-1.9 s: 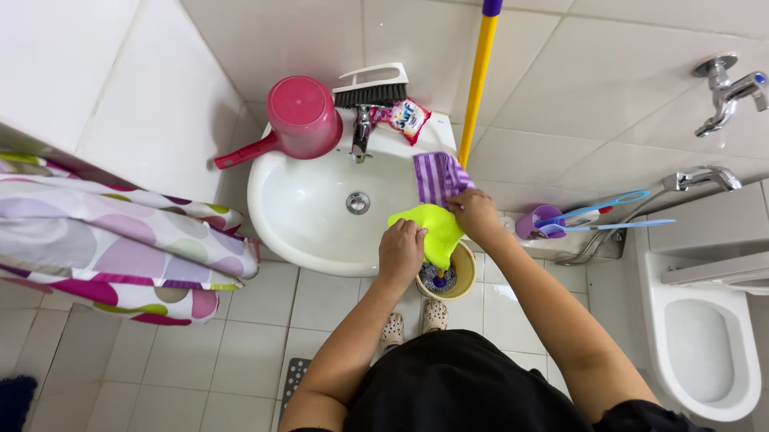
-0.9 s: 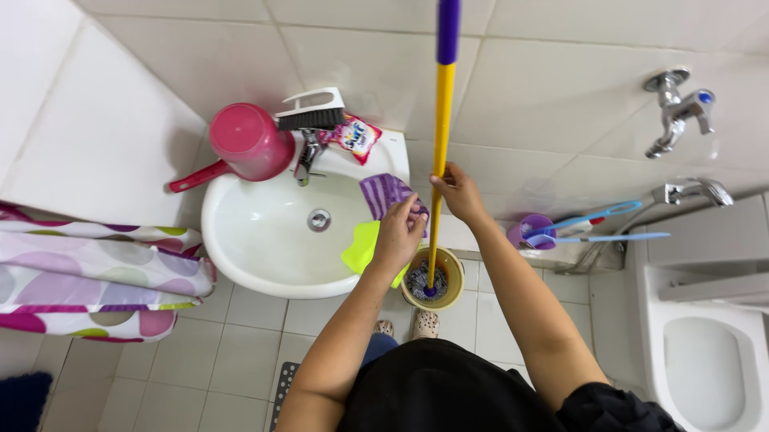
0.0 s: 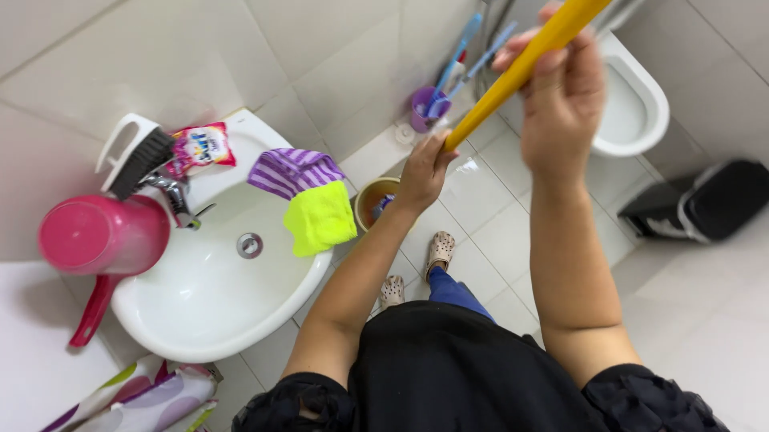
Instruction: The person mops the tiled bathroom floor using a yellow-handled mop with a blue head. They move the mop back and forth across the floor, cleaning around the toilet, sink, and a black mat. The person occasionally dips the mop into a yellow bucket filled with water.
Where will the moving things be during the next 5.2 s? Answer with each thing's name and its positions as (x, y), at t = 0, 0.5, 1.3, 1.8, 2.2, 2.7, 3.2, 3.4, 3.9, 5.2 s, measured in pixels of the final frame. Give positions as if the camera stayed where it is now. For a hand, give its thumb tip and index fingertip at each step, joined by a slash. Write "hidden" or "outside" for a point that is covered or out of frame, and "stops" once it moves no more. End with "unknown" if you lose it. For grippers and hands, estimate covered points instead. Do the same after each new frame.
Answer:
yellow-handled string mop: (475, 118) (665, 232) outside outside (687, 299) (581, 288) (617, 255) (636, 234) (603, 242) (624, 204)
left hand: (456, 151)/(450, 130) (533, 190)/(545, 162) (677, 240)/(686, 225) outside (668, 326)/(691, 325) (594, 357)/(586, 353) (548, 313)/(562, 310) (558, 291)/(562, 278) (510, 314)/(523, 296) (529, 263)/(524, 247)
right hand: (560, 50)/(544, 33) outside (760, 252)/outside (633, 244)/(630, 232) (563, 256)/(550, 255) (504, 245)/(499, 248) (539, 256)/(526, 249) (542, 255)/(534, 246) (506, 248)/(495, 250) (522, 238)/(514, 233)

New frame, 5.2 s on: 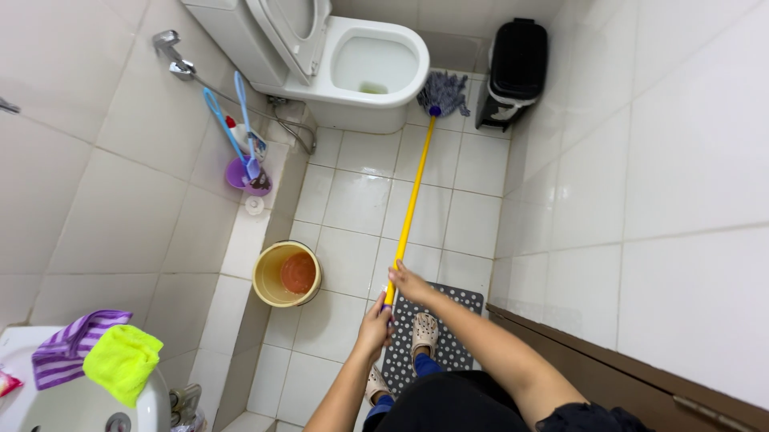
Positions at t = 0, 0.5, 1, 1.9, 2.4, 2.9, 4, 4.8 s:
yellow-handled string mop: (412, 204) (416, 179) (426, 184) (343, 337) (398, 234) (427, 136) (363, 335) (438, 258)
left hand: (388, 309)/(384, 291) (400, 256)/(396, 244) (410, 265)/(405, 248) outside/(298, 426) (369, 327)/(367, 306) (417, 196)/(412, 185) outside/(314, 418) (411, 330)/(409, 306)
right hand: (390, 274)/(389, 268) (400, 230)/(397, 220) (416, 247)/(412, 242) (315, 403)/(325, 375) (380, 286)/(391, 272) (420, 191)/(414, 190) (344, 375)/(338, 368) (419, 316)/(417, 293)

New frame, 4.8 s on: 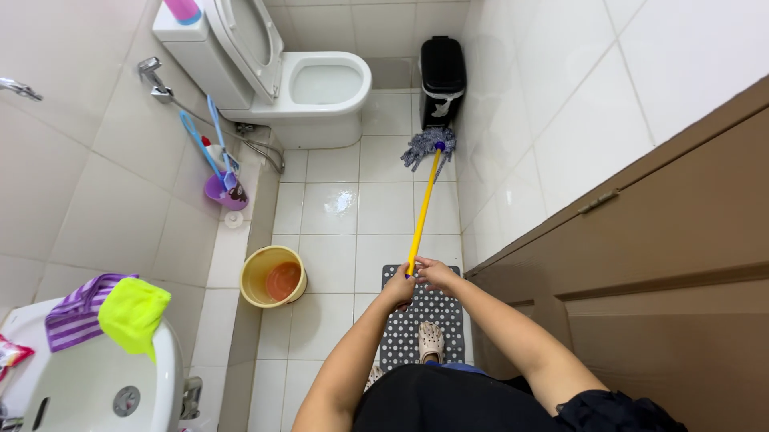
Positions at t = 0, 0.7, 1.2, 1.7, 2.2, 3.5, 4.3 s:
yellow-handled string mop: (423, 212) (420, 246) (407, 255) (338, 333) (322, 314) (356, 347) (329, 360)
left hand: (413, 277)/(407, 261) (386, 329)/(389, 295) (402, 302)/(398, 306) (272, 375)/(276, 381) (264, 381)/(269, 378) (330, 429)/(333, 424) outside
right hand: (419, 272)/(413, 256) (400, 270)/(404, 260) (405, 251)/(400, 259) (351, 325)/(353, 304) (332, 305)/(332, 306) (364, 374)/(364, 333) (339, 386)/(334, 377)

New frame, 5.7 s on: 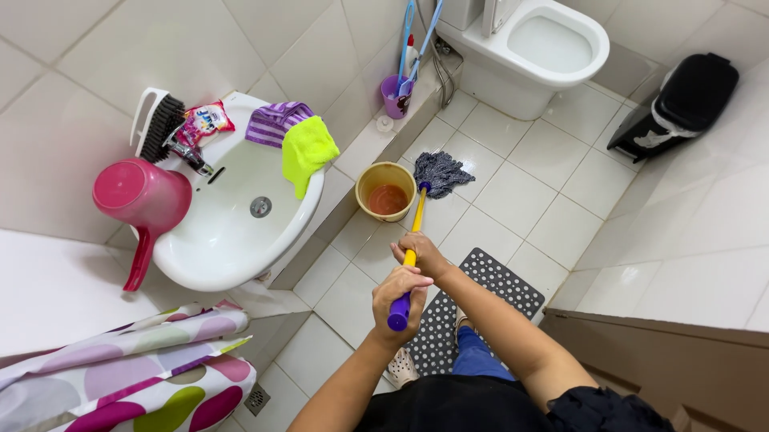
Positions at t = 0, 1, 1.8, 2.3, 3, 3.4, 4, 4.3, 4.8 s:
yellow-handled string mop: (415, 230) (478, 91) (434, 130) (419, 167) (578, 72) (591, 72) (491, 92) (505, 97) (613, 76)
left hand: (423, 283)/(427, 281) (490, 110)/(495, 102) (457, 136)/(466, 128) (385, 169)/(390, 165) (581, 89)/(590, 84) (578, 98)/(584, 97) (453, 35)/(455, 25) (476, 70)/(477, 58) (582, 81)/(584, 75)
right hand: (391, 246)/(407, 252) (466, 132)/(460, 113) (412, 148)/(425, 157) (383, 182)/(388, 178) (532, 95)/(542, 104) (545, 106)/(555, 104) (454, 114)/(460, 108) (460, 113)/(474, 121) (562, 100)/(571, 102)

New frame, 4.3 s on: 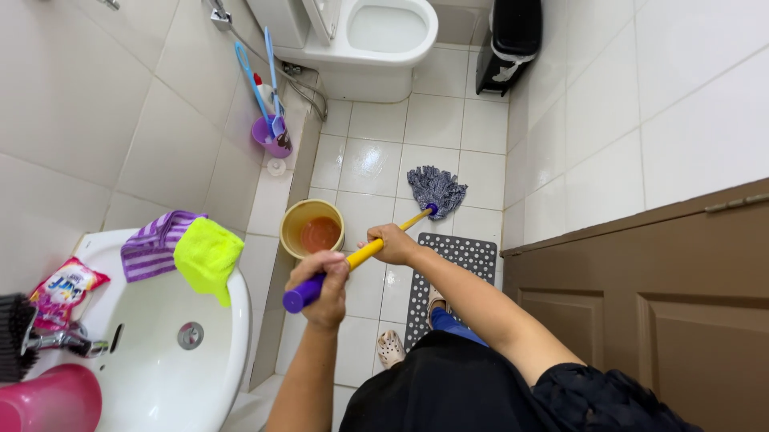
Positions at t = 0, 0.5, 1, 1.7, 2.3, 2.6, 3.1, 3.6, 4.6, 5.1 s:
yellow-handled string mop: (387, 239) (472, 156) (507, 129) (426, 235) (403, 208) (395, 180) (414, 94) (362, 104) (417, 80) (485, 113)
left hand: (339, 264)/(334, 256) (447, 189)/(445, 182) (491, 156)/(495, 151) (389, 229)/(400, 215) (401, 217)/(416, 204) (481, 168)/(493, 151) (464, 44)/(466, 29) (375, 40)/(374, 24) outside (544, 82)/(545, 81)
right hand: (359, 249)/(376, 249) (445, 181)/(453, 178) (486, 161)/(487, 148) (415, 232)/(421, 226) (358, 210)/(350, 205) (390, 192)/(391, 186) (416, 153)/(410, 143) (394, 154)/(388, 154) (420, 127)/(413, 130) (471, 156)/(469, 150)

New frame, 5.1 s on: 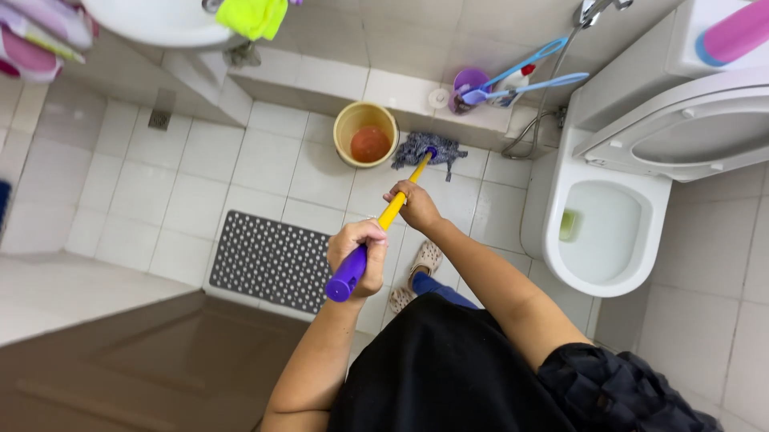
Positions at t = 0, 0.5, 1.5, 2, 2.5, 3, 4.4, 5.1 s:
yellow-handled string mop: (401, 197) (418, 234) (444, 238) (396, 276) (319, 272) (301, 287) (370, 337) (376, 381)
left hand: (380, 234)/(377, 233) (396, 266)/(391, 261) (449, 289)/(454, 290) (380, 336)/(388, 332) (359, 340)/(366, 328) (328, 342)/(328, 328) (398, 421)/(383, 417) outside
right hand: (385, 198)/(393, 197) (400, 231)/(410, 224) (422, 223)/(425, 217) (380, 265)/(385, 260) (308, 253)/(311, 249) (303, 278)/(306, 273) (355, 305)/(359, 318) (362, 348)/(367, 346)

